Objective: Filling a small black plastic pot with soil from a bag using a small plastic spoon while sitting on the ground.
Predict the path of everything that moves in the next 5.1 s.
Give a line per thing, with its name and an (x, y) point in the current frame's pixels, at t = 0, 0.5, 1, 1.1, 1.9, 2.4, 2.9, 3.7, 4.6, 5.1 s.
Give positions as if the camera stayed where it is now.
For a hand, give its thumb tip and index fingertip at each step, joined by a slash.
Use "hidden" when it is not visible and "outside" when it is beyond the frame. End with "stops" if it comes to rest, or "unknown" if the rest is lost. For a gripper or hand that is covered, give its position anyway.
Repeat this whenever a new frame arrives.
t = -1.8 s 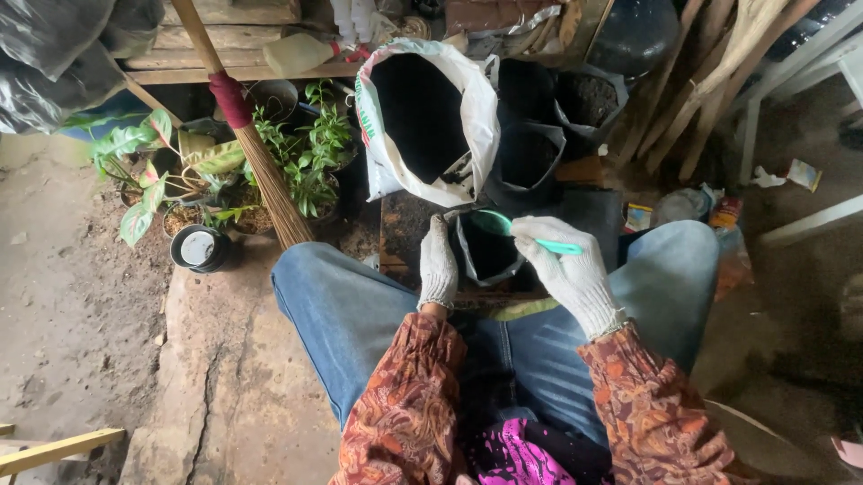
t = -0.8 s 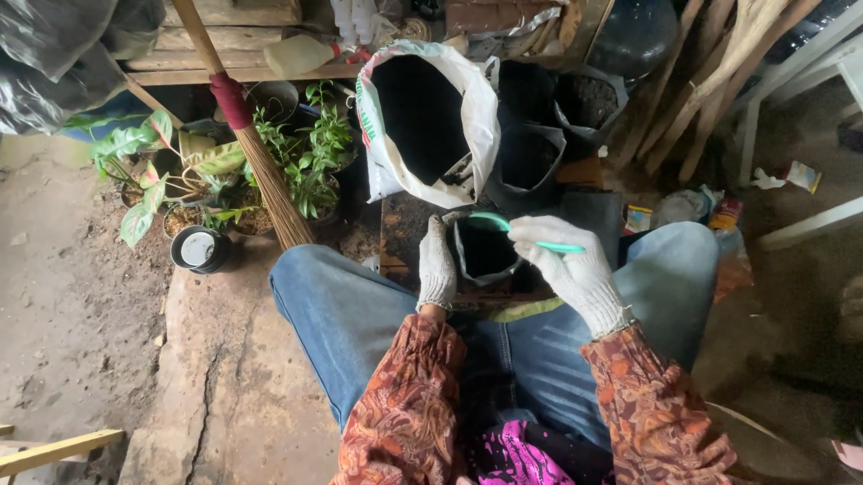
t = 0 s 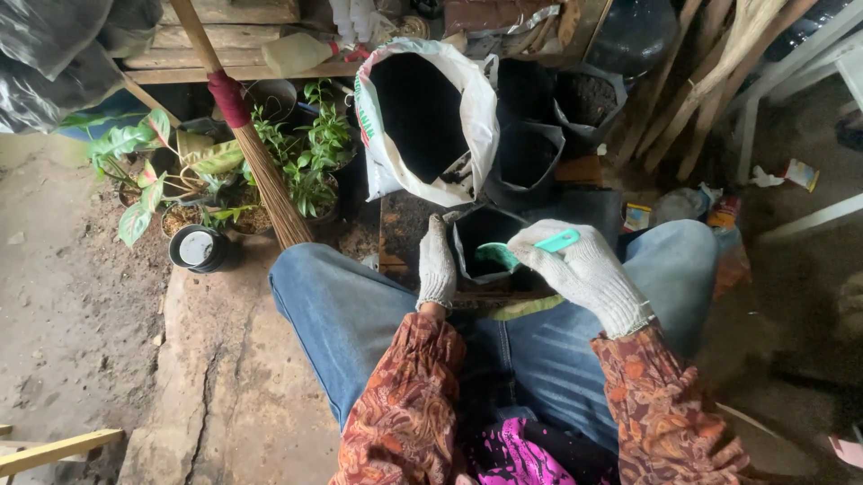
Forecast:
teal plastic spoon: (523, 248) (522, 239) (514, 235) (517, 234) (543, 222) (545, 201) (524, 163) (490, 119) (444, 82) (452, 73)
left hand: (435, 211)/(462, 209) (435, 211)/(462, 207) (441, 211)/(464, 208) (442, 210)/(465, 207) (434, 219)/(455, 214) (425, 211)/(443, 216) (405, 186)/(420, 176) (390, 146)/(389, 127) (405, 92)/(352, 71) (395, 114)/(370, 75)
right hand: (513, 250)/(511, 245) (511, 242)/(508, 233) (502, 243)/(495, 232) (508, 239)/(502, 232) (532, 224)/(534, 216) (538, 200)/(535, 190) (513, 164)/(513, 152) (496, 133)/(483, 118) (439, 100)/(429, 88) (447, 89)/(437, 80)

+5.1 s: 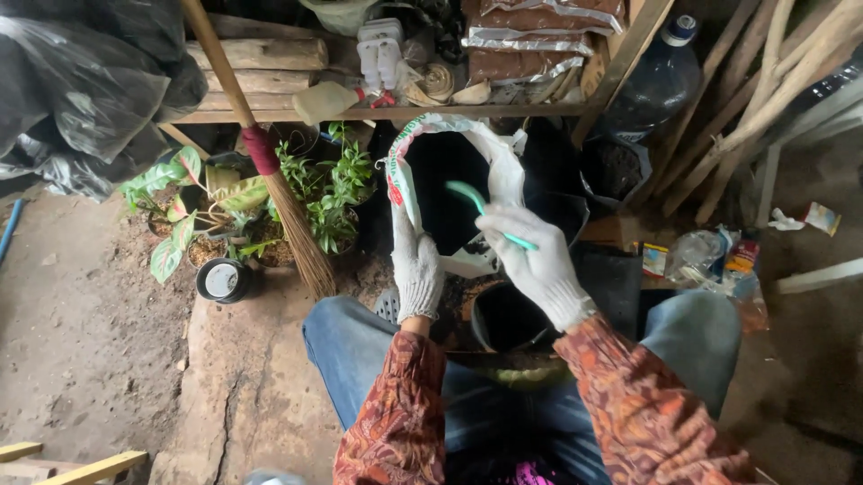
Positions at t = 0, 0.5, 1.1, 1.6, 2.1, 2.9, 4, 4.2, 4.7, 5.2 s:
teal plastic spoon: (489, 216) (473, 248) (493, 249) (499, 252) (503, 251) (506, 269) (555, 322) (561, 332) (558, 339) (561, 343)
left hand: (427, 234)/(403, 194) (428, 218)/(399, 190) (422, 210)/(401, 204) (418, 211)/(401, 207) (417, 201)/(415, 216) (427, 271)/(415, 240) (453, 334)/(453, 303) (454, 338)/(456, 310) (465, 329)/(476, 312) (464, 327)/(483, 313)
right hand: (484, 230)/(474, 221) (472, 270)/(463, 262) (491, 260)/(479, 247) (496, 234)/(507, 235) (510, 231)/(513, 237) (529, 262)/(520, 254) (591, 311)/(585, 312) (599, 320)/(590, 321) (610, 327)/(580, 327) (605, 333)/(580, 336)

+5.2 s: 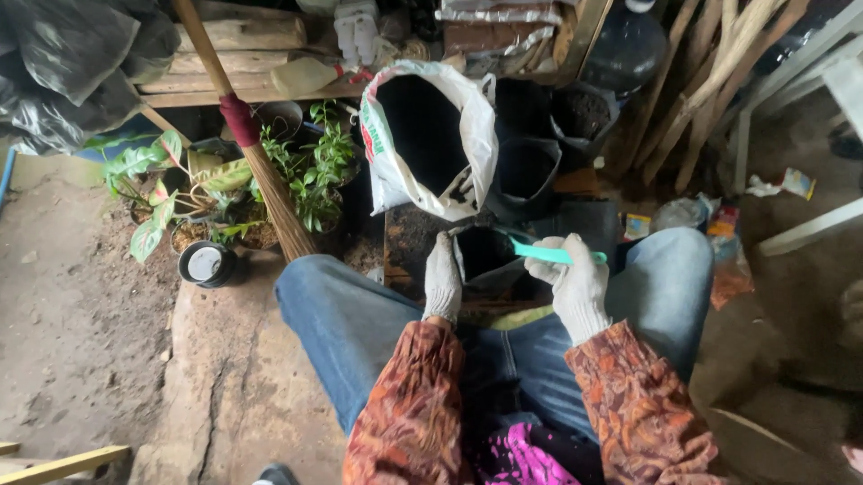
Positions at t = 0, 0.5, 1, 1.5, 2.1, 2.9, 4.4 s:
right hand: (574, 235)/(552, 243) (567, 249)/(548, 251) (561, 250)/(544, 251) (555, 245)/(537, 241) (548, 231)/(530, 237) (517, 261)/(505, 251) (537, 223)/(527, 230)

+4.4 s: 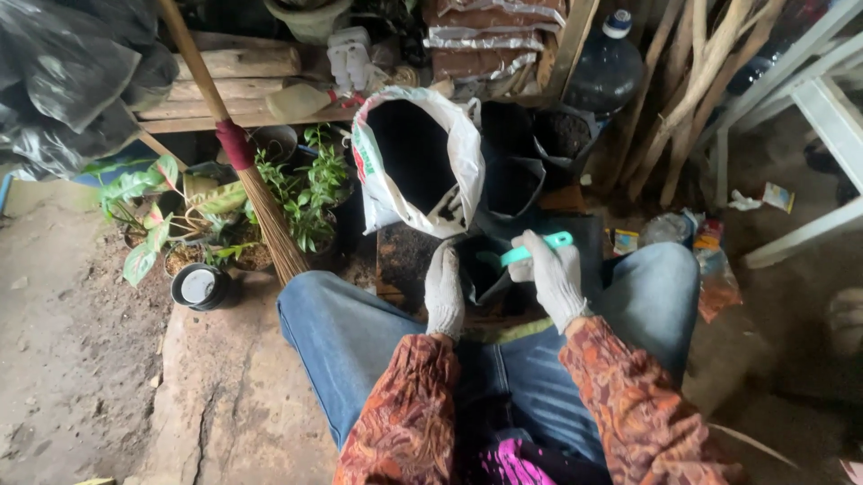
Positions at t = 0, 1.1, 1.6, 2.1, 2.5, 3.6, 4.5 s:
teal plastic spoon: (520, 253) (514, 246) (510, 248) (502, 262) (516, 256) stops
right hand: (527, 235)/(518, 243) (524, 249)/(508, 244) (510, 254)/(504, 246) (498, 265)/(490, 266) (503, 257)/(502, 250) (503, 245)/(500, 240) (506, 248)/(501, 248)

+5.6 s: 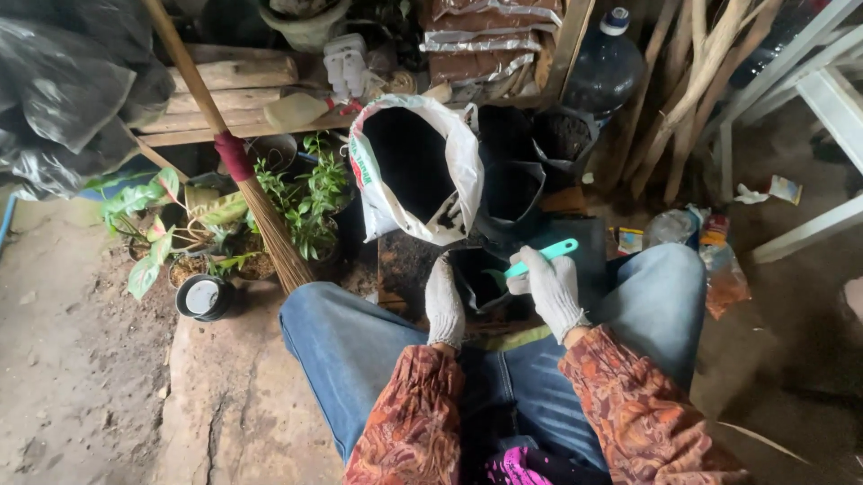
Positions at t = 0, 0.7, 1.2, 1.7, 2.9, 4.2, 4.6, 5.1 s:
teal plastic spoon: (526, 264) (521, 253) (507, 268) (513, 268) (503, 274) (517, 261) (518, 264) (512, 268)
left hand: (452, 256)/(451, 258) (440, 255)/(453, 249) (439, 253)/(454, 249) (443, 253)/(457, 247) (442, 253)/(458, 248) (502, 272)/(460, 226) (466, 264)/(451, 232) (455, 259)/(444, 232)
right hand: (525, 252)/(517, 259) (528, 252)/(516, 247) (506, 271)/(497, 267) (497, 261)/(498, 261) (494, 275)/(490, 270) (512, 261)/(511, 251) (518, 262)/(510, 259) (512, 272)/(505, 266)

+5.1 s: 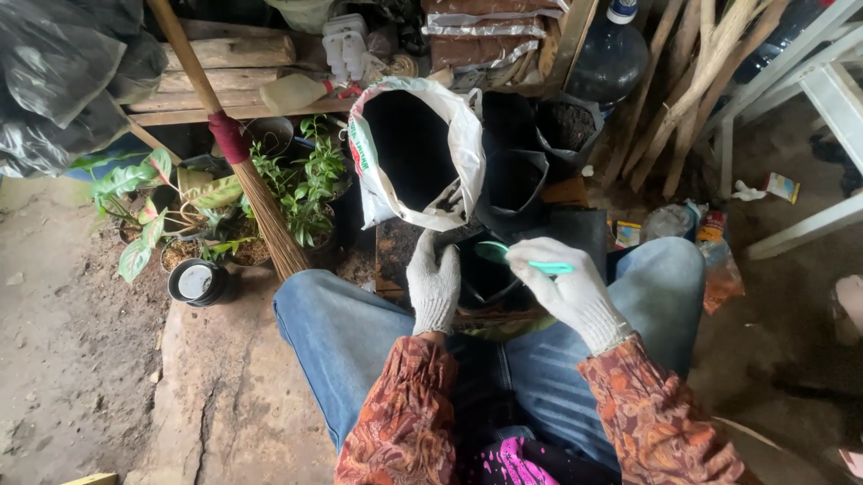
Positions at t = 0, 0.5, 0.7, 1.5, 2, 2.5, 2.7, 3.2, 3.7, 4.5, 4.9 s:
teal plastic spoon: (523, 260) (571, 239) (577, 231) (534, 258) (530, 275) stops
left hand: (454, 249)/(443, 221) (454, 248)/(440, 222) (453, 248)/(438, 222) (453, 248)/(441, 224) (463, 249)/(437, 232) (454, 267)/(455, 254) (453, 261)/(450, 247) (458, 263)/(451, 264) (437, 241)/(440, 240) (445, 244)/(453, 240) (459, 255)/(460, 250)
right hand: (514, 263)/(506, 257) (553, 235)/(541, 227) (559, 223)/(553, 219) (535, 286)/(521, 246) (507, 277)/(514, 251) (516, 257)/(518, 253) (521, 253)/(522, 251) (512, 247)/(518, 237) (521, 249)/(524, 239) (511, 256)/(508, 229) (504, 259)/(498, 246)

